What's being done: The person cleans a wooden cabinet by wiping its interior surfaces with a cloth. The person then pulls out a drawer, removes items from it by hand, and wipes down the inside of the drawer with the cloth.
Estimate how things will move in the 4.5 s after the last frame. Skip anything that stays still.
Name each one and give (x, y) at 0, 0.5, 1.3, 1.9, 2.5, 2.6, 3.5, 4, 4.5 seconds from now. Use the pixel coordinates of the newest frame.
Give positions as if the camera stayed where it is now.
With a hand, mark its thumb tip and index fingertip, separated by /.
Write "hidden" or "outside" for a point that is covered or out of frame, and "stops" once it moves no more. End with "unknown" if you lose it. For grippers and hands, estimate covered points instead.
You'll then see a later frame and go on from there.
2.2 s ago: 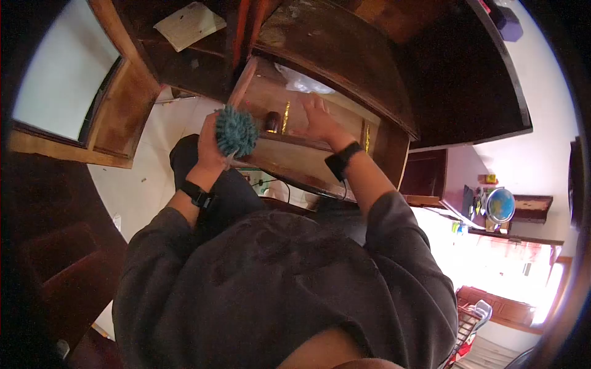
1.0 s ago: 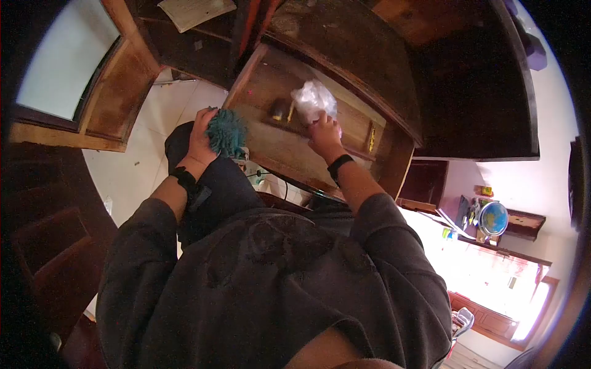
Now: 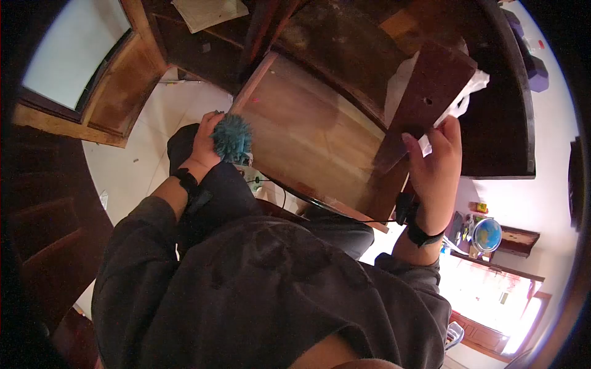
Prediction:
teal chenille cleaning cloth: (232, 137) (234, 137) (299, 147) (369, 165) (350, 173) (350, 174) (370, 146) (365, 131) (276, 76)
white plastic bag with pink print: (434, 88) (391, 73) (397, 84) stops
dark red wooden rack with gold rods: (423, 103) (390, 107) (385, 107) stops
wooden drawer with dark handle: (312, 138) (312, 138) (312, 138) (312, 138) (312, 138) (312, 138) (308, 144) (300, 144) (306, 144)
left hand: (230, 137)/(224, 114) (230, 138)/(226, 115) (282, 153)/(305, 131) (256, 138)/(259, 125) (256, 138)/(257, 127) (256, 138)/(257, 128) (222, 140)/(225, 111) (216, 140)/(217, 109) (211, 140)/(210, 109)
right hand: (411, 140)/(425, 133) (390, 103)/(391, 100) (296, 158)/(297, 138) (386, 160)/(392, 155) (347, 177)/(352, 166) (345, 184)/(356, 166) (370, 145)/(377, 137) (354, 111)/(365, 111) (268, 66)/(271, 58)

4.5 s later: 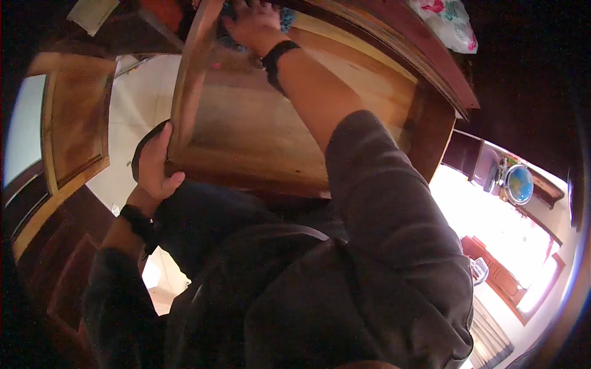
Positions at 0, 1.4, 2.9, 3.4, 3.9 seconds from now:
teal chenille cleaning cloth: (254, 25) (391, 110) (258, 69) (270, 106) (270, 106)
left hand: (183, 174)/(166, 126) (203, 173)/(184, 123) (192, 172)/(177, 127) (195, 176)/(180, 136) (190, 148)/(185, 128)
right hand: (235, 18)/(237, 3) (387, 103)/(401, 99) (236, 97)/(237, 80) (361, 179)/(365, 152) (355, 192)/(356, 179)

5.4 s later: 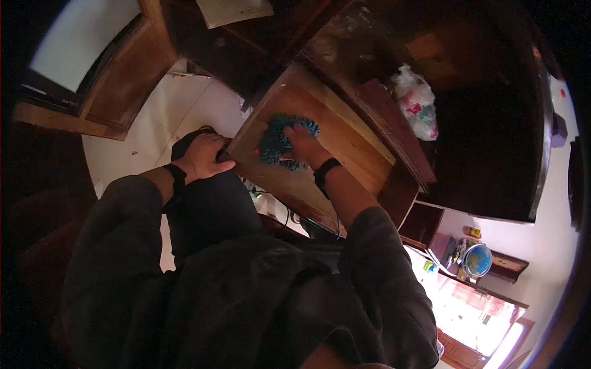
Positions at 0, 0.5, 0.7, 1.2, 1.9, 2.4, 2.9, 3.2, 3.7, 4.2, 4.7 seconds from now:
teal chenille cleaning cloth: (285, 140) (277, 113) (276, 115) (318, 161) (364, 198) (263, 133) (298, 176) (360, 218) (333, 202) (272, 162) (251, 155)
right hand: (285, 158)/(286, 133) (278, 116)/(286, 94) (272, 128)/(279, 105) (318, 176)/(322, 161) (360, 203)/(367, 199) (256, 138)/(268, 129) (303, 188)/(307, 182) (361, 223)/(366, 217) (333, 207)/(340, 207) (266, 155)/(266, 154) (261, 159)/(258, 148)

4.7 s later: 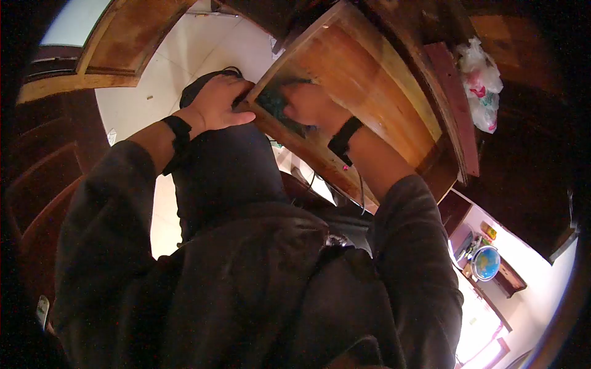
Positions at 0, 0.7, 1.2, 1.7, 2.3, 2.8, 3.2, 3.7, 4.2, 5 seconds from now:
teal chenille cleaning cloth: (280, 105) (320, 142) (404, 220) (401, 218) (326, 151) (318, 141) (359, 19) (339, 26) (275, 100) (404, 207)
right hand: (291, 110)/(289, 96) (313, 132)/(305, 138) (399, 208)/(397, 206) (396, 204)/(395, 200) (303, 117)/(299, 111) (316, 122)/(311, 118) (371, 16)/(359, 13) (341, 21)/(329, 24) (271, 99)/(273, 109) (406, 206)/(407, 205)

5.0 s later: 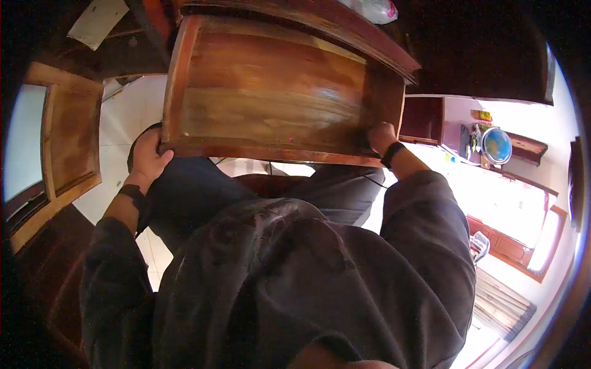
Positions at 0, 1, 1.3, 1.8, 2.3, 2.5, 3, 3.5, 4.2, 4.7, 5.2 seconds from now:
teal chenille cleaning cloth: (369, 139) (371, 77) (370, 79) (382, 129) (343, 182) (315, 182) (307, 173) (298, 155) (299, 133) (313, 75) (311, 74)
wooden drawer with dark handle: (282, 94) (282, 94) (282, 94) (282, 94) (282, 94) (282, 94) (277, 100) (280, 88) (285, 71) (291, 55) (282, 51)
left hand: (176, 149)/(165, 133) (168, 154)/(159, 130) (168, 155)/(159, 128) (173, 164)/(158, 129) (161, 152)/(158, 133) (107, 124)/(103, 118) (165, 150)/(167, 137) (164, 115)/(152, 108) (172, 88)/(155, 95) (184, 31)/(174, 46) (241, 93)/(239, 93)
right hand: (370, 137)/(371, 136) (377, 71)/(379, 65) (376, 75)/(379, 68) (377, 134)/(382, 130) (351, 169)/(351, 168) (320, 174)/(321, 166) (312, 160)/(316, 158) (308, 134)/(314, 139) (310, 114)/(319, 122) (321, 58)/(329, 62) (321, 52)/(327, 56)

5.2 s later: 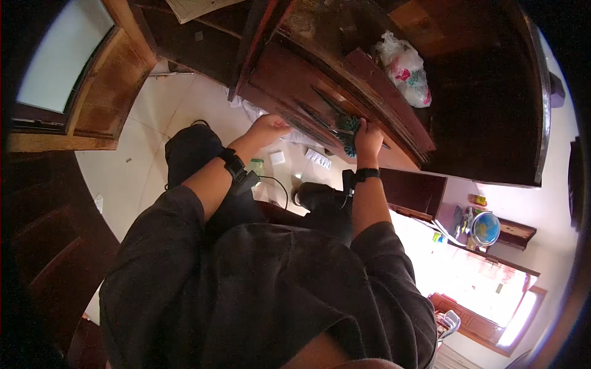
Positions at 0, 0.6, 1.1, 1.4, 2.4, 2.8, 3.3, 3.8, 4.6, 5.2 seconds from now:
teal chenille cleaning cloth: (348, 134) (322, 150) (324, 132) (320, 137) (314, 158) (262, 142) (258, 141) (259, 140) stops
wooden drawer with dark handle: (314, 125) (314, 125) (315, 121) (311, 120) (298, 121) stops
left hand: (291, 129)/(287, 129) (277, 117)/(274, 120) (274, 114)/(272, 116) (273, 114)/(272, 117) (280, 132)/(279, 132) (264, 146)/(263, 139) (260, 144)/(258, 137) (262, 142)/(260, 135) stops
right hand: (363, 118)/(366, 122) (338, 132)/(334, 132) (323, 124)/(317, 119) (330, 127)/(317, 122) (322, 143)/(323, 142) (307, 123)/(306, 121) (307, 131)/(303, 129) (304, 127)/(303, 129) (319, 142)/(321, 141) (323, 148)/(323, 147)

